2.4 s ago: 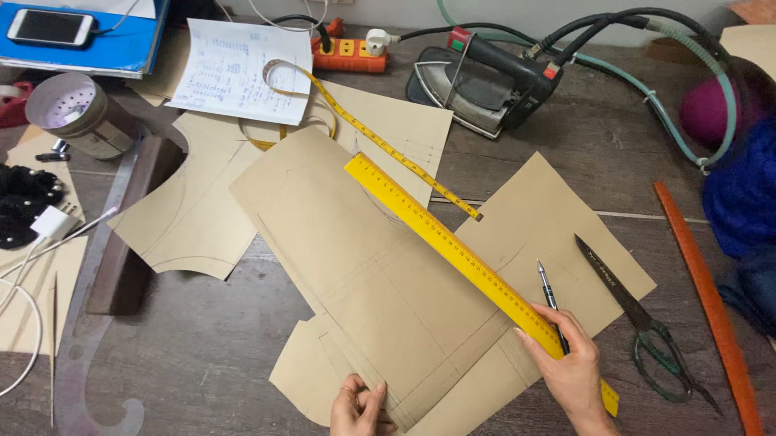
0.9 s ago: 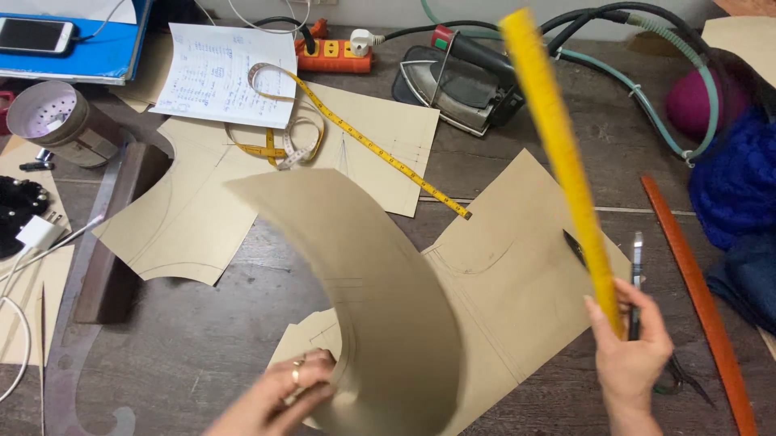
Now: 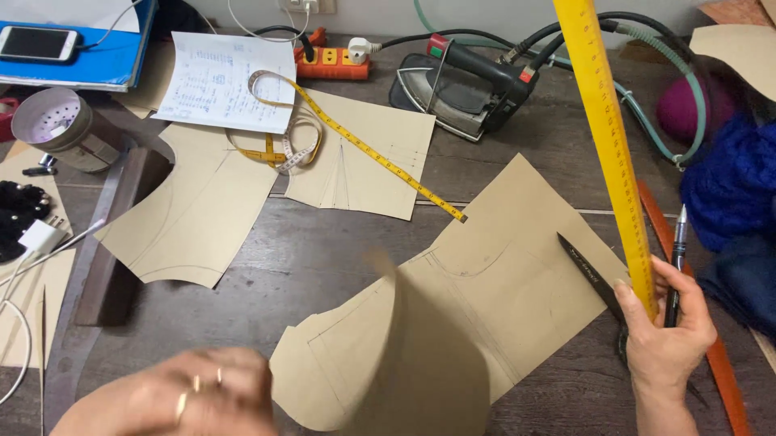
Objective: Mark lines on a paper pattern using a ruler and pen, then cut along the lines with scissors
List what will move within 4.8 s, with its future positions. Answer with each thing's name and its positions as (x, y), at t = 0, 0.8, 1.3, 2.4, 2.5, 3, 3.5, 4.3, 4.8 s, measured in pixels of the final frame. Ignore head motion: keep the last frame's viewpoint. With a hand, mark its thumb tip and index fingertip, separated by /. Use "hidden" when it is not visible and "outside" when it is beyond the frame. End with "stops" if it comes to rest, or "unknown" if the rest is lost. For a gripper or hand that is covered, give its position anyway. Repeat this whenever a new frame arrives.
yellow straight ruler: (614, 170) (564, 164) (507, 231) (395, 338) (392, 334) (390, 333) (380, 331) stops
black pen: (677, 264) (642, 264) (595, 275) (569, 296) (562, 299) (554, 293) (547, 290) stops
long brown paper pattern piece: (418, 357) (268, 309) (284, 340) (378, 328) stops
left hand: outside (202, 415)/(208, 398) (399, 390)/(423, 432) (289, 375)/(274, 357) (287, 372)/(272, 355) (283, 372)/(272, 354) (288, 365)/(274, 350) (288, 369)/(272, 353) (286, 374)/(270, 356)
right hand: (622, 282)/(655, 262) (592, 283)/(621, 258) (552, 308)/(570, 278) (548, 312)/(551, 292) (535, 313)/(549, 290) (519, 308)/(539, 287) (516, 306)/(531, 286) stops

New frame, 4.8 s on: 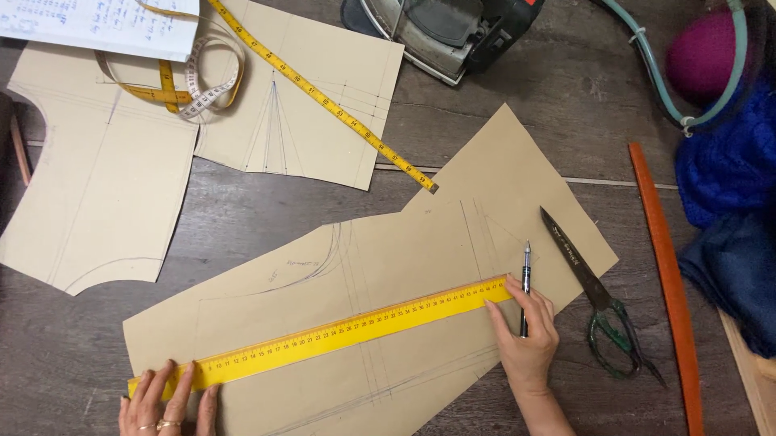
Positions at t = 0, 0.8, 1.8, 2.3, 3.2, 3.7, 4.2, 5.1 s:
yellow straight ruler: (321, 339) (322, 340) (327, 339) (326, 338) (330, 341) (335, 336) (340, 333) (333, 336)
black pen: (526, 288) (526, 289) (524, 289) (524, 289) (525, 292) (424, 316) (196, 360) (496, 289)
left hand: (214, 384)/(190, 368) (215, 384)/(190, 368) (213, 384)/(189, 371) (211, 384)/(195, 373) (310, 434)/(292, 354) (312, 435)/(299, 348) (320, 432)/(278, 365) (311, 421)/(299, 342)
right hand: (489, 302)/(507, 284) (489, 301)/(507, 284) (490, 301)/(505, 286) (490, 301)/(506, 285) (490, 303)/(506, 288) (410, 319)/(396, 317) (171, 380)/(171, 371) (480, 295)/(479, 287)

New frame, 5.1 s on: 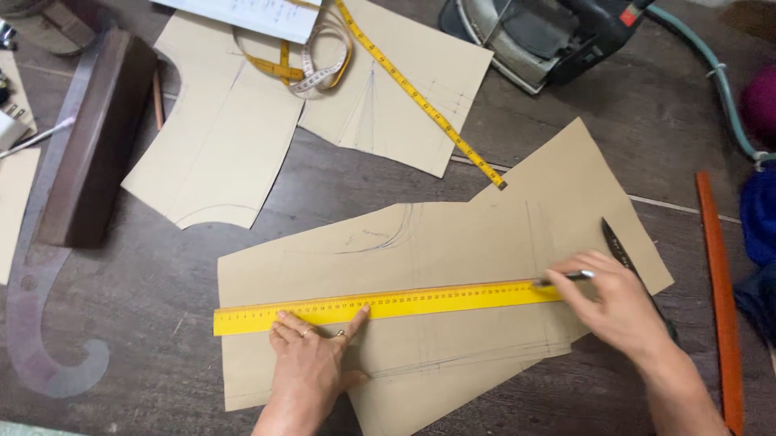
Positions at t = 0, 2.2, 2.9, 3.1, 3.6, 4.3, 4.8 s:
yellow straight ruler: (393, 305) (536, 275) (370, 245) (286, 326) (325, 404) (210, 338) (365, 358)
black pen: (564, 279) (600, 302) (622, 292) (606, 260) (611, 285) (573, 229) (471, 241)
long brown paper pattern piece: (390, 294) (390, 294) (390, 294) (390, 294) (409, 319) (310, 241) (310, 242)
left hand: (366, 377)/(362, 305) (506, 370)/(501, 342) (379, 272)/(374, 271) (319, 340)/(307, 329) (352, 393)/(346, 392) (215, 311)/(192, 322) (374, 363)/(354, 336)
right hand: (548, 281)/(545, 276) (553, 323)/(575, 300) (582, 301)/(599, 280) (565, 281)/(585, 258) (590, 307)/(595, 310) (555, 245)/(548, 234) (479, 250)/(462, 237)

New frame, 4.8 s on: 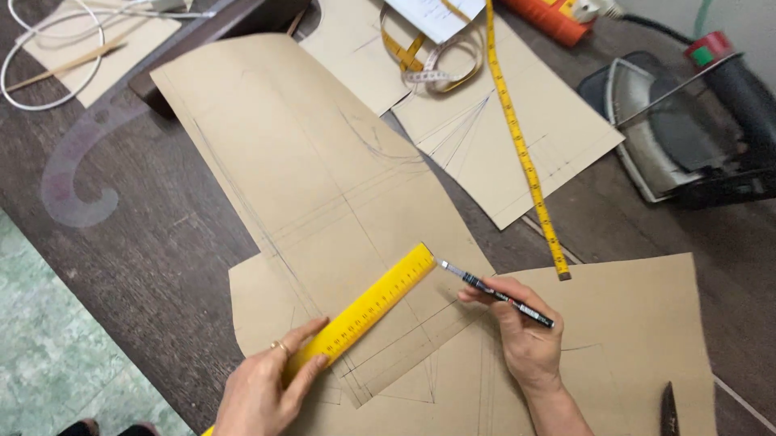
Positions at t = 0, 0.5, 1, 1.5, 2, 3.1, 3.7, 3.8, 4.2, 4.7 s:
yellow straight ruler: (315, 351) (309, 381) stops
black pen: (495, 293) (485, 312) (491, 326) (494, 331) (490, 331) (487, 330) (475, 340) stops
left hand: (320, 361)/(319, 322) (326, 381)/(333, 345) stops
right hand: (498, 307)/(486, 285) (463, 314)/(456, 299) (461, 322)/(454, 314) (460, 324)/(452, 325) (457, 325)/(452, 331) (457, 325)/(451, 325) (447, 338)/(440, 337) stops

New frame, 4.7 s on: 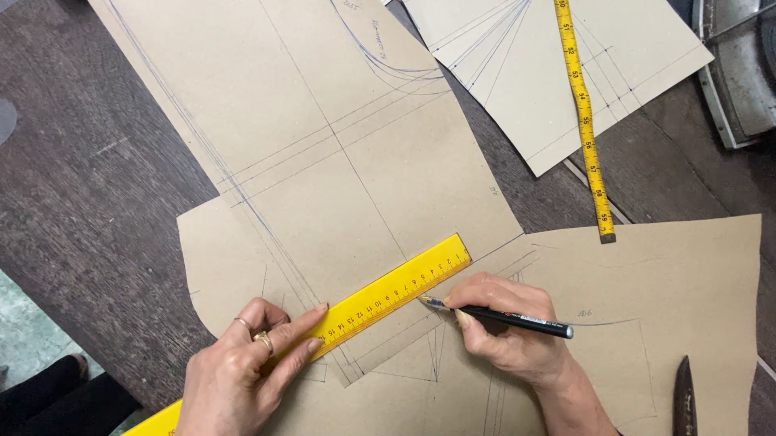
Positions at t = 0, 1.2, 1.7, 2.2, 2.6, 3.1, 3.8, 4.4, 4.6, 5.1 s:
yellow straight ruler: (292, 349) (369, 277) (384, 282) (394, 282) stops
black pen: (498, 316) (485, 327) (509, 306) (511, 319) (505, 340) (507, 338) (492, 352) (521, 345) (514, 351) (523, 347)
left hand: (312, 349)/(322, 309) (315, 207)/(302, 210) (397, 294)/(372, 278) (400, 293)/(377, 278) stops
right hand: (461, 311)/(452, 310) (455, 329)/(425, 316) (471, 306)/(454, 272) (475, 306)/(468, 299) (473, 327)/(461, 317) (474, 323)/(462, 315) (463, 326)/(451, 323) (488, 332)/(477, 326) (481, 336)/(471, 332) (489, 334)/(479, 332)

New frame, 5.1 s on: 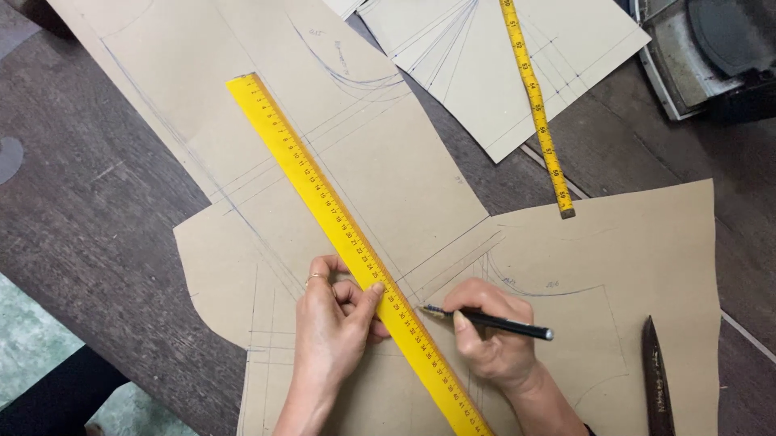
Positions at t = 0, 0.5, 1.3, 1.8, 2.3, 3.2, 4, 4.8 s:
yellow straight ruler: (370, 272) (387, 266) (387, 266) (388, 265) (387, 264) (387, 265) (382, 268) (536, 277)
black pen: (489, 321) (498, 298) (493, 297) (494, 298) (484, 302) (511, 284) (449, 318) (552, 391)
left hand: (380, 282)/(356, 277) (396, 275)/(372, 269) (395, 275)/(370, 269) (395, 274)/(370, 269) (395, 274)/(371, 268) (393, 273)/(370, 268) (380, 267)/(360, 264) (136, 168)/(129, 150)
right hand: (456, 312)/(449, 311) (466, 289)/(456, 283) (462, 289)/(453, 284) (462, 289)/(453, 285) (454, 291)/(445, 286) (483, 274)/(468, 257) (414, 338)/(421, 301) (510, 367)/(542, 355)

